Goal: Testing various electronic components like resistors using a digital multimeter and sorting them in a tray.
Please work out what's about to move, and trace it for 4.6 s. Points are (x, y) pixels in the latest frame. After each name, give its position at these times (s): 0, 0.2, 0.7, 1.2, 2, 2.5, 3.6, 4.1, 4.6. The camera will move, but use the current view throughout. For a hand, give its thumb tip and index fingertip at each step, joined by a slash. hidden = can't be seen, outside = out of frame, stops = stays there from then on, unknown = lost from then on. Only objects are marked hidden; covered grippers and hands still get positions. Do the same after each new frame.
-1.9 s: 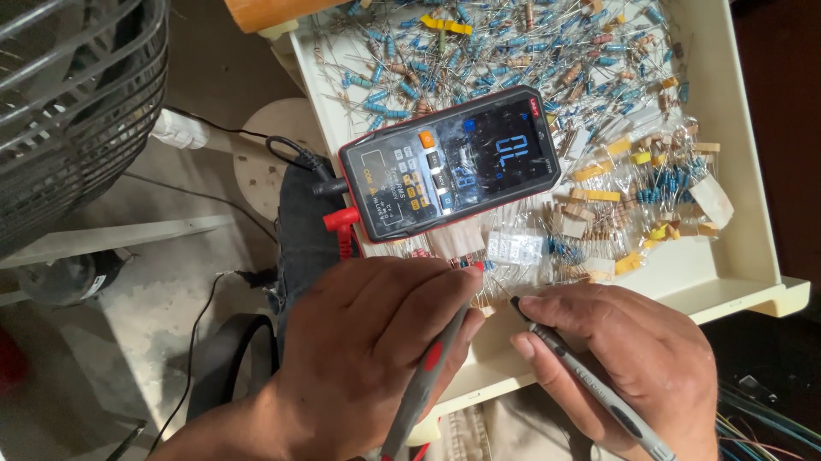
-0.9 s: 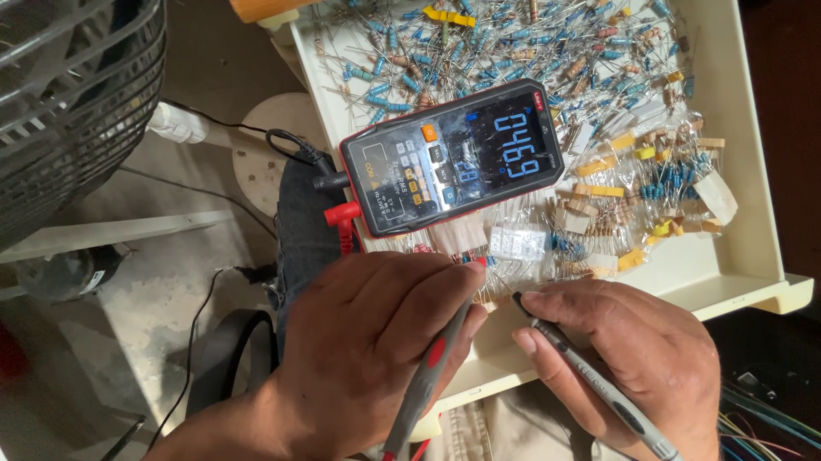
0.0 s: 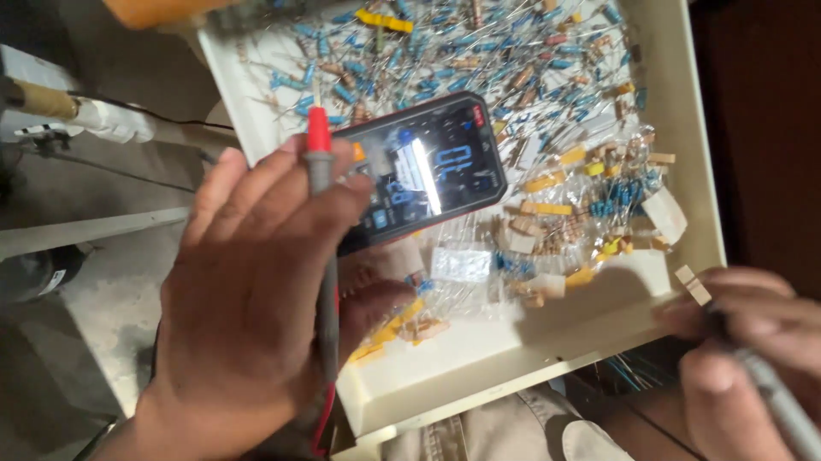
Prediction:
digital multimeter: (395, 173) (401, 172) (467, 169) (400, 25) (362, 159) (288, 151) (351, 108) (343, 103) (383, 211)
red-tipped test probe: (323, 230) (329, 200) (387, 223) (335, 143) (279, 255) (202, 248) (247, 203) (252, 192) (282, 282)
black-tipped test probe: (767, 384) (800, 309) (784, 266) outside (673, 377) (716, 355) (430, 331) (416, 318) (760, 321)
clear plastic bag with white label: (460, 266) (460, 266) (460, 266) (460, 266) (460, 266) (460, 266) (433, 232) (411, 233) (436, 286)
bundle of taped red and blue resistors: (400, 301) (400, 301) (400, 301) (400, 301) (400, 301) (400, 301) (343, 286) (331, 302) (361, 317)
left hand: (409, 294)/(359, 190) (408, 254)/(345, 148) (442, 248)/(423, 168) (409, 152)/(349, 55) (376, 225)/(250, 149) (249, 276)/(225, 152) (343, 207)/(285, 151) (313, 190)/(273, 117) (378, 248)/(312, 215)
right hand: (633, 358)/(659, 306) (753, 306)/(794, 253) (768, 277)/(746, 232) (772, 303)/(767, 241) (626, 282)/(654, 254) (691, 297)/(680, 293) (453, 373)/(396, 356) (443, 370)/(384, 343) (692, 357)/(650, 250)

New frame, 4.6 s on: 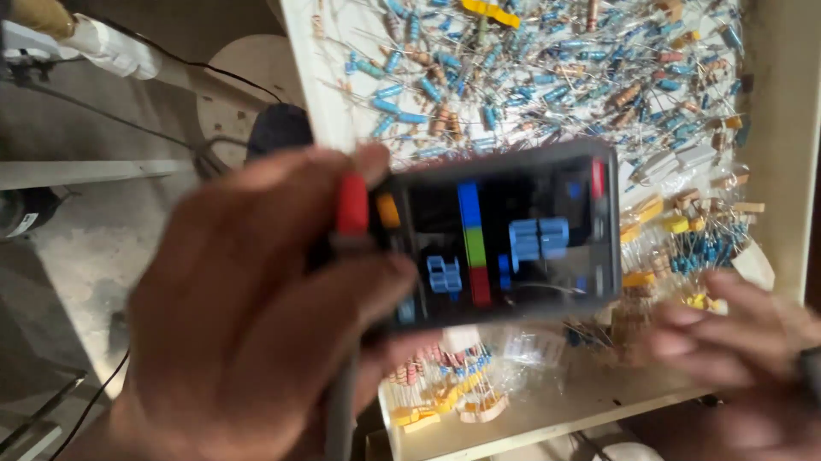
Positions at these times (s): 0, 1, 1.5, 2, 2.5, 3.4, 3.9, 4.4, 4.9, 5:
digital multimeter: (462, 243) (540, 371) (532, 373) (545, 365) (527, 400) stops
red-tipped test probe: (346, 320) (503, 360) (493, 373) (515, 346) (579, 288) (491, 343) (482, 330) (613, 191) (566, 315) (578, 336)
black-tipped test probe: (811, 384) (812, 359) (795, 403) (710, 365) outside (720, 395) (726, 400) (782, 377) (815, 379) outside
left hand: (454, 286)/(389, 246) (515, 440)/(534, 381) (494, 431)/(522, 378) (540, 442)/(536, 374) (559, 358)/(568, 300) (544, 281)/(535, 274) (515, 282)/(514, 279) (565, 263)/(550, 303) (540, 259)/(520, 267) (568, 282)/(531, 290)
right hand: (730, 408)/(696, 290) (713, 350)/(735, 272) (687, 411)/(679, 340) (646, 383)/(638, 297) (782, 443)/(709, 254) (635, 338)/(658, 303) (640, 349)/(657, 306) (725, 351)/(763, 300) (782, 374)/(806, 295) outside

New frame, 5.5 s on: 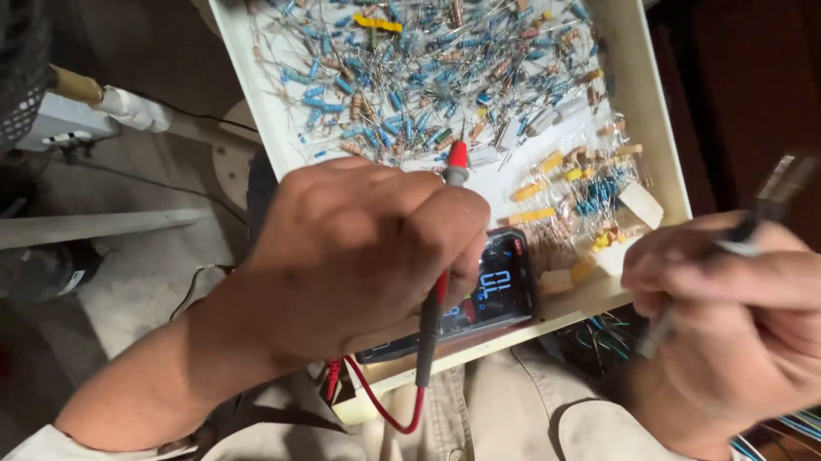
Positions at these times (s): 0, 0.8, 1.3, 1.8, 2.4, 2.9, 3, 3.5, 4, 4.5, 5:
red-tipped test probe: (439, 275) (485, 294) (464, 297) (392, 290) (293, 356) (309, 364) (311, 354) (314, 338) (320, 338) (315, 329) (314, 333)
small light-blue resistor: hidden (541, 253) (554, 249) (568, 241) (555, 253) (526, 287) (523, 290) (507, 307) (504, 308) (502, 304) (510, 298)
left hand: (448, 244)/(451, 276) (491, 262)/(481, 276) (527, 270)/(495, 253) (459, 290)/(490, 256) (440, 351)/(436, 266) (466, 406)/(439, 334) (466, 400)/(444, 325) (461, 391)/(447, 321) (459, 395)/(446, 334) (464, 385)/(449, 324) (492, 376)/(467, 323)
right hand: (688, 295)/(690, 270) (553, 270)/(551, 246) (588, 238)/(592, 243) (602, 227)/(609, 228) (596, 243)/(604, 235) (557, 274)/(567, 271) (553, 277)/(562, 273) (542, 287)/(550, 285) (539, 291)/(548, 289) (537, 289)/(546, 291) (557, 286)/(562, 272)

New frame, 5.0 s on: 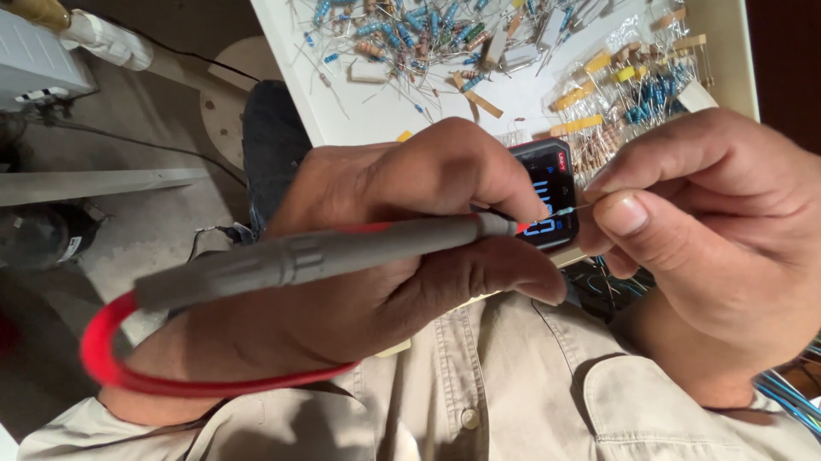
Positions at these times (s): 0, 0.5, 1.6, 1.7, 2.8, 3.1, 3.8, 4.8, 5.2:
red-tipped test probe: (346, 250) (342, 258) (485, 185) (515, 185) (545, 145) (537, 133) (507, 111) (443, 31) (492, 48)
left hand: (559, 288)/(528, 230) (573, 281)/(530, 222) (573, 155)/(516, 104) (571, 151)/(506, 115) (559, 101)/(520, 74) (574, 89)/(539, 62) (521, 84)/(505, 59) outside (559, 12)/outside

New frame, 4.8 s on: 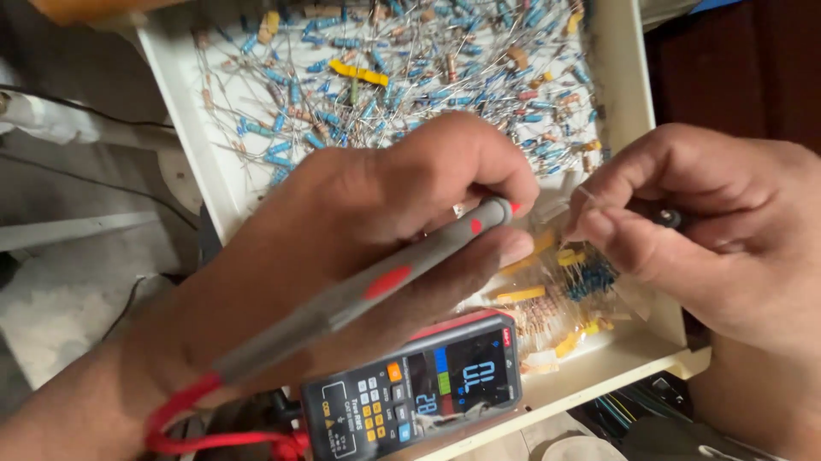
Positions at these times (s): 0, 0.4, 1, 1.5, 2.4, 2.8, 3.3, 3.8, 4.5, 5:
red-tipped test probe: (378, 287) (417, 357) (473, 361) (488, 250) (425, 307) (504, 258) (485, 263) hidden hidden hidden
black-tipped test probe: (670, 220) (685, 244) (674, 275) (696, 254) hidden hidden hidden hidden hidden hidden
small beige resistor: (580, 195) (589, 210) (575, 241) (578, 219) (551, 266) (539, 267) (531, 273) (533, 224) (533, 205) (557, 222)
left hand: (496, 256)/(519, 213) (477, 355)/(596, 257) (431, 372)/(566, 280) (460, 309)/(553, 214) (506, 300)/(469, 296) (487, 288)/(461, 277) (496, 266)/(435, 281) (480, 278)/(436, 294) (455, 286)/(435, 286) (435, 286)/(425, 275)
right hand: (579, 223)/(590, 230) (586, 239)/(610, 250) (579, 272)/(606, 280) (581, 245)/(613, 252) (633, 293)/(556, 259) (573, 304)/(515, 269) (563, 332)/(518, 336) (533, 290)/(509, 295) (542, 230)/(514, 233) unknown

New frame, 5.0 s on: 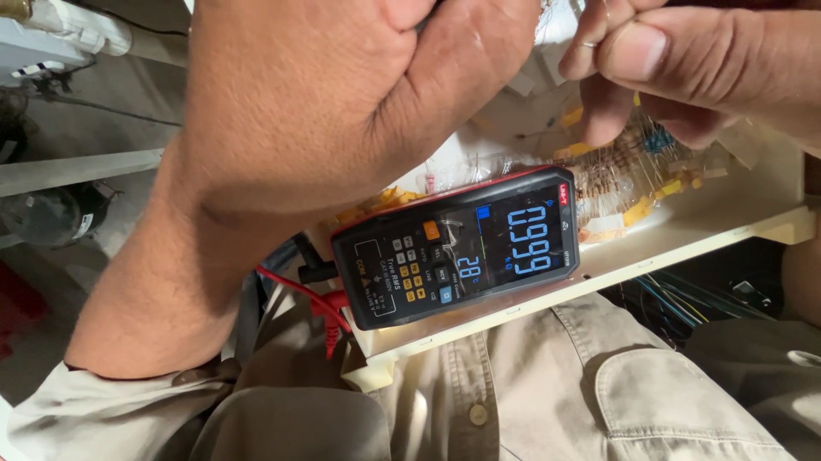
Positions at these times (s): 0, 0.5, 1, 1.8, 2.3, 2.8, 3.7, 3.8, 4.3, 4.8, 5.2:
red-tipped test probe: hidden outside outside (383, 114) (387, 106) (402, 46) outside outside outside outside outside
small beige resistor: (633, 39) (669, 56) hidden hidden hidden hidden hidden hidden hidden hidden hidden
left hand: (467, 80)/(458, 91) (425, 71)/(435, 58) outside (393, 38)/(409, 19) (411, 64)/(420, 53) (406, 44)/(423, 15) outside outside outside outside outside

